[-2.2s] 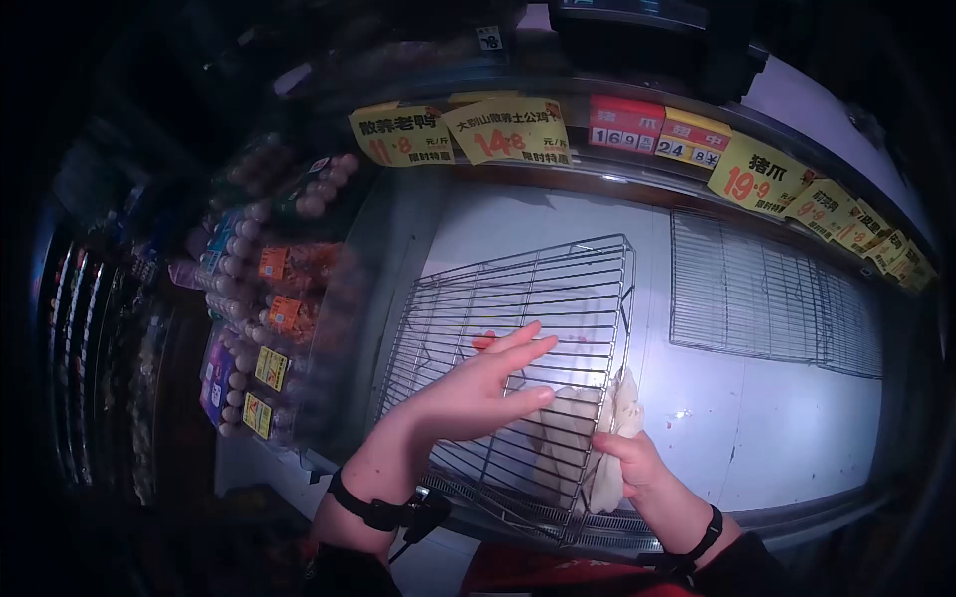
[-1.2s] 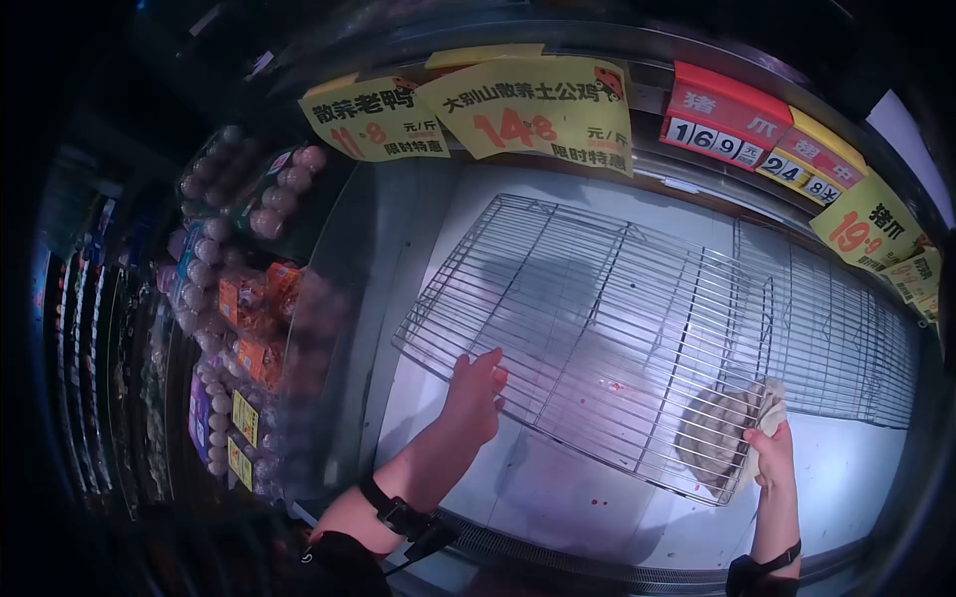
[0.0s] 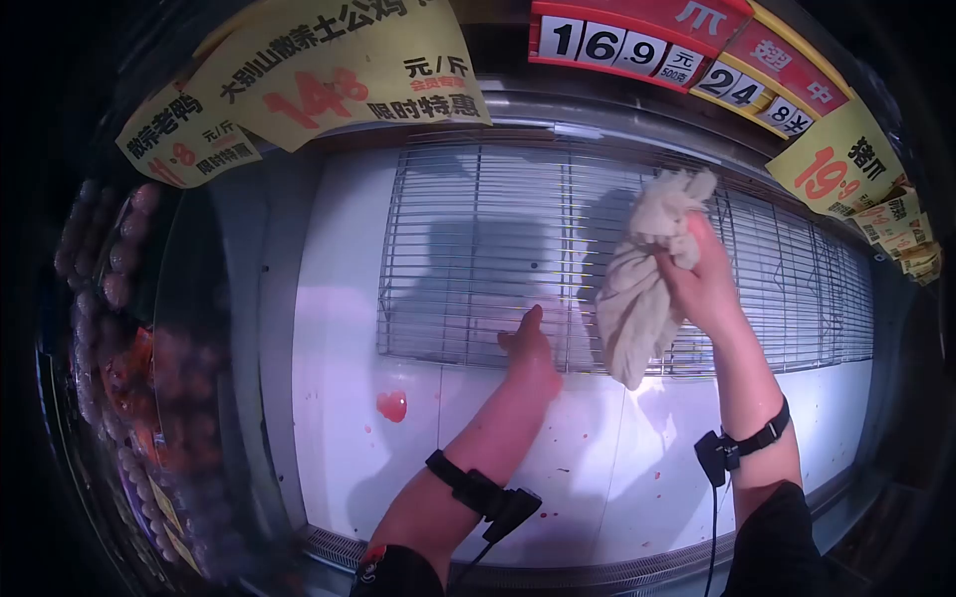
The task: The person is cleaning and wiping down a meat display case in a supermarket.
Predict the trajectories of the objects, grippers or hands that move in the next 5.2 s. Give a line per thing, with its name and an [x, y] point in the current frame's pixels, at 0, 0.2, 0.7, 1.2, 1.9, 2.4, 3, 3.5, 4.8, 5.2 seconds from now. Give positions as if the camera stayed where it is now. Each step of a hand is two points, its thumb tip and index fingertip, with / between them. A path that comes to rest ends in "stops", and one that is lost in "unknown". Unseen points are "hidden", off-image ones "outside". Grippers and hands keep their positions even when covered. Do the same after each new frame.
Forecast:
beige cleaning cloth: [650, 276] [576, 271] [662, 407] [649, 494] [670, 478] [524, 436] [515, 454] [375, 408] [428, 505] [333, 413]
left hand: [532, 307]/[506, 335] [510, 304]/[522, 308] [553, 331]/[524, 335] [556, 260]/[555, 248] [457, 477]/[446, 423] [377, 573]/[372, 541] [299, 588]/[289, 571] [268, 590]/[271, 589] [268, 593]/[258, 586] [261, 588]/[250, 579]
right hand: [659, 253]/[658, 213] [528, 279]/[519, 248] [696, 386]/[692, 363] [657, 502]/[659, 479] [715, 463]/[712, 429] [519, 415]/[537, 383] [547, 436]/[529, 411] [364, 407]/[348, 381] [447, 532]/[419, 515] [321, 416]/[309, 394]

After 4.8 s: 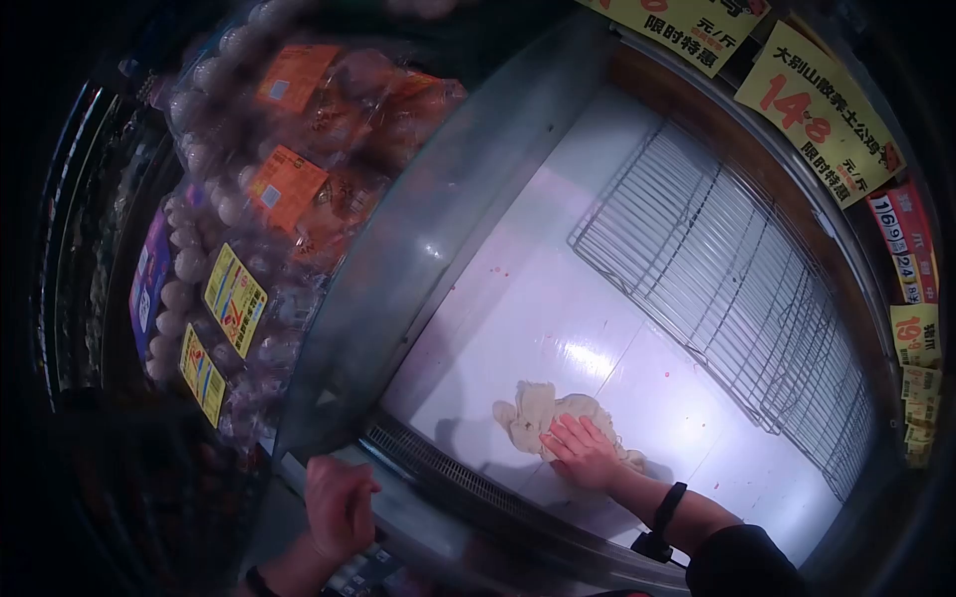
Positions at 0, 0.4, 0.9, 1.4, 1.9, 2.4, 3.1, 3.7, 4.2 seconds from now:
beige cleaning cloth: [556, 424] [520, 292] [523, 465] [535, 332] [536, 374] [628, 474] [739, 417] [673, 449] [677, 416]
left hand: [363, 485]/[369, 476] [338, 472]/[344, 459] [344, 467]/[343, 451] [345, 468]/[343, 449] [343, 466]/[339, 446] [335, 461]/[335, 441] [326, 459]/[324, 428] [324, 461]/[325, 436] [323, 474]/[321, 445]
right hand: [557, 458]/[544, 431] [500, 288]/[499, 259] [525, 492]/[514, 483] [558, 302]/[558, 291] [538, 381]/[516, 355] [621, 504]/[606, 485] [757, 414]/[768, 401] [667, 480]/[668, 446] [665, 423]/[677, 383]

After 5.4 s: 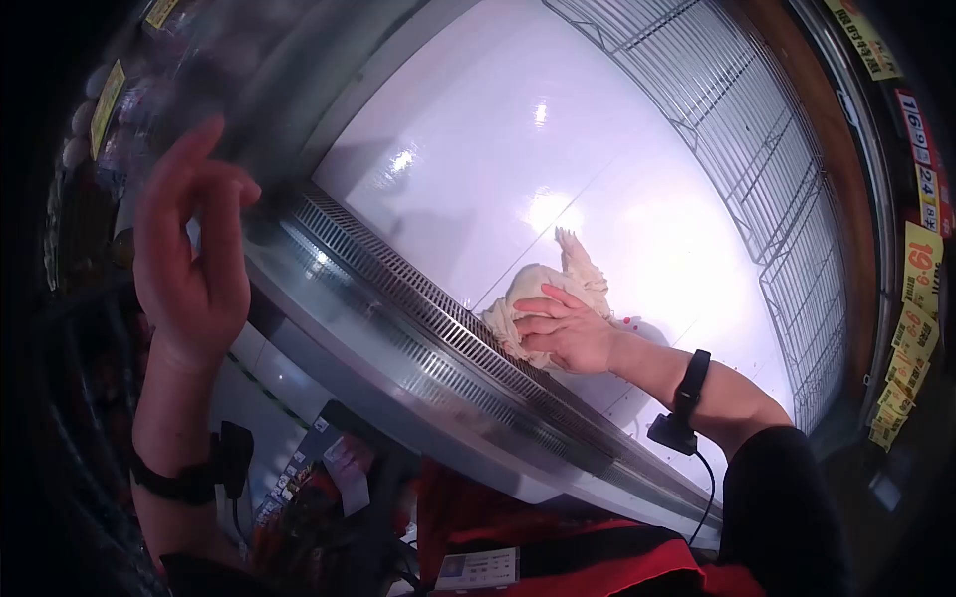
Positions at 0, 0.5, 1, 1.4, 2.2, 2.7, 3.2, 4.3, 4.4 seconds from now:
beige cleaning cloth: [548, 306] [693, 439] [702, 257] [653, 326] [642, 381] [644, 394] [754, 380] [701, 395] [713, 363]
left hand: [217, 192]/[213, 125] [621, 459]/[629, 427] [623, 450]/[629, 426] [622, 454]/[639, 435] [651, 502]/[656, 477] [657, 483]/[659, 466] [643, 471]/[642, 452] [643, 479]/[642, 457] [651, 478]/[650, 463]
right hand: [552, 355]/[529, 351] [697, 450]/[688, 450] [696, 257]/[701, 228] [653, 329]/[640, 311] [646, 393]/[636, 377] [650, 410]/[639, 400] [770, 404]/[774, 376] [709, 406]/[700, 397] [721, 380]/[718, 361]

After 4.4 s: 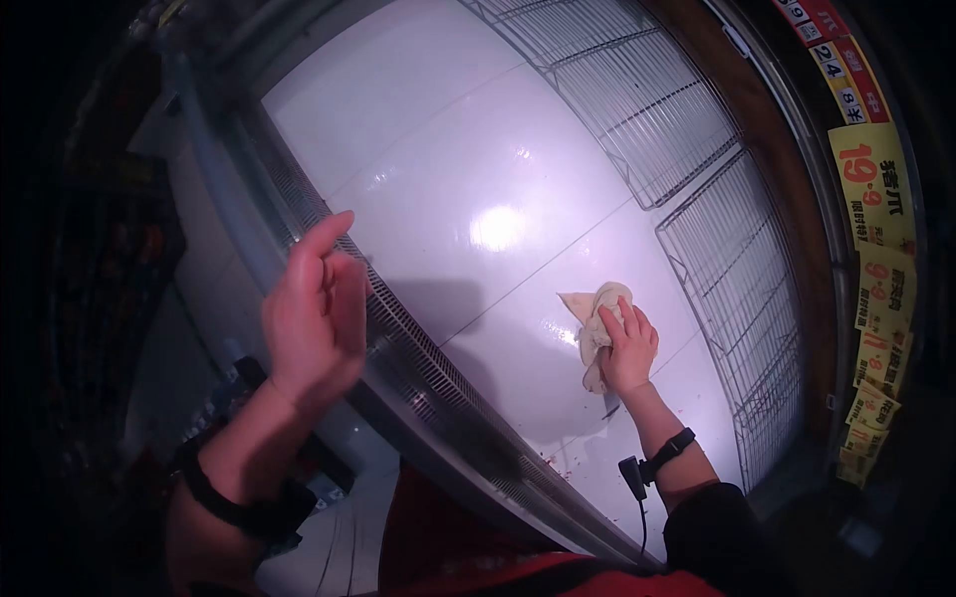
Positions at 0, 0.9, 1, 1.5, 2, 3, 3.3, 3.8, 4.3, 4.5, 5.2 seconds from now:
beige cleaning cloth: [600, 331] [554, 363] [564, 355] [615, 316] [384, 211] [641, 491] [678, 438] stops
left hand: [355, 268]/[342, 221] [365, 282]/[355, 230] [371, 283]/[359, 229] [372, 293]/[352, 230] [344, 276]/[319, 220] [580, 510]/[576, 488] [579, 512]/[577, 492] [567, 506]/[564, 484] [562, 502]/[558, 480] [560, 499]/[557, 478] [646, 543]/[659, 528]
right hand: [610, 351]/[601, 321] [558, 384]/[543, 359] [572, 359]/[558, 332] [619, 319]/[618, 282] [394, 247]/[368, 232] [662, 500]/[653, 487] [684, 460]/[691, 444] [617, 503]/[624, 498] [621, 502]/[624, 494] [631, 508]/[633, 499] [654, 539]/[664, 519]

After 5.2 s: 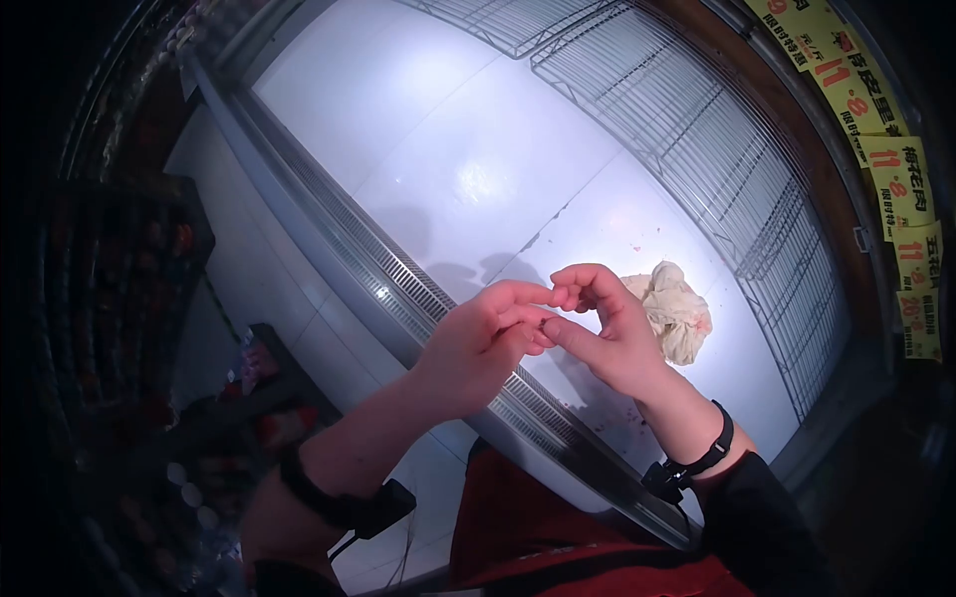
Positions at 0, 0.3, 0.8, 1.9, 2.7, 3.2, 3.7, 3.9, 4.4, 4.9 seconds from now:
beige cleaning cloth: [672, 312] [672, 312] [671, 296] [625, 233] [512, 272] [672, 396] [749, 374] [718, 316] [695, 318] [673, 315]
left hand: [527, 328]/[547, 299] [506, 303]/[524, 278] [384, 244]/[379, 206] [415, 256]/[410, 220] [406, 253]/[402, 210] [412, 264]/[407, 222] [475, 322]/[471, 286] [477, 323]/[476, 287] stops
right hand: [549, 330]/[555, 285] [581, 335]/[585, 294] [673, 328]/[683, 290] [628, 242]/[640, 203] [517, 290]/[488, 289] [685, 402]/[670, 387] [753, 360]/[775, 362] [715, 305]/[744, 297] [701, 321]/[713, 291] [691, 321]/[683, 288]

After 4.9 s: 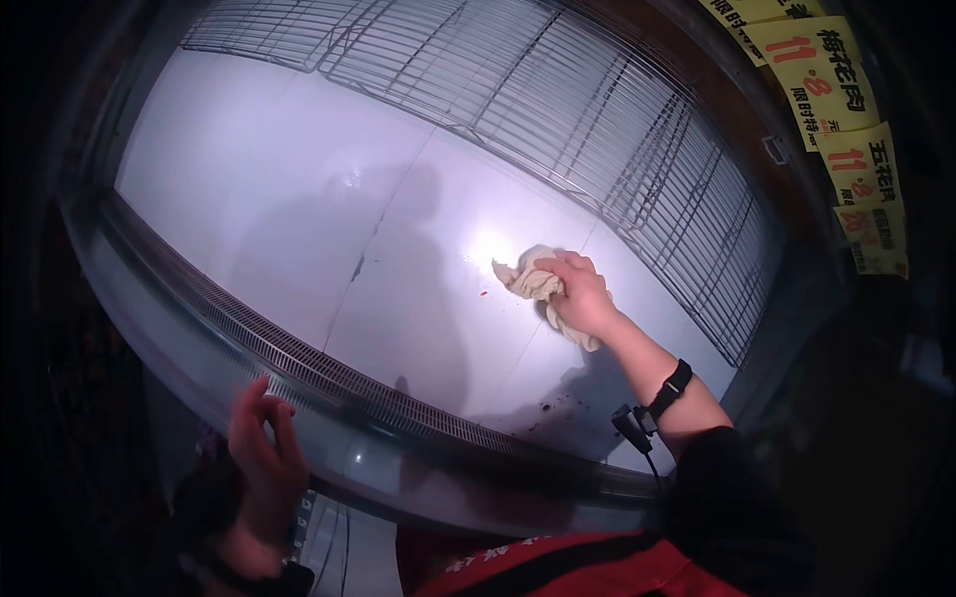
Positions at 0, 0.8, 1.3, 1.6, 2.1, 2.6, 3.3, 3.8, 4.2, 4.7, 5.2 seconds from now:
beige cleaning cloth: [544, 291] [514, 289] [474, 287] [559, 402] [494, 402] [626, 444] [543, 267] [652, 411] [682, 423] [679, 431] [649, 457]
left hand: [277, 407]/[262, 377] [281, 408]/[265, 378] [274, 408]/[255, 374] [335, 485]/[315, 467] [439, 489]/[422, 469] [429, 478]/[405, 454] [422, 479]/[400, 453] [420, 474]/[396, 448] [410, 466]/[387, 440] stops
right hand: [558, 299]/[539, 265] [524, 313]/[526, 273] [478, 302]/[447, 284] [568, 419]/[544, 420] [504, 407]/[473, 398] [628, 457]/[610, 467] [557, 262]/[529, 244] [654, 427]/[641, 434] [690, 422]/[683, 419] [679, 449]/[689, 416] [658, 476]/[657, 436]

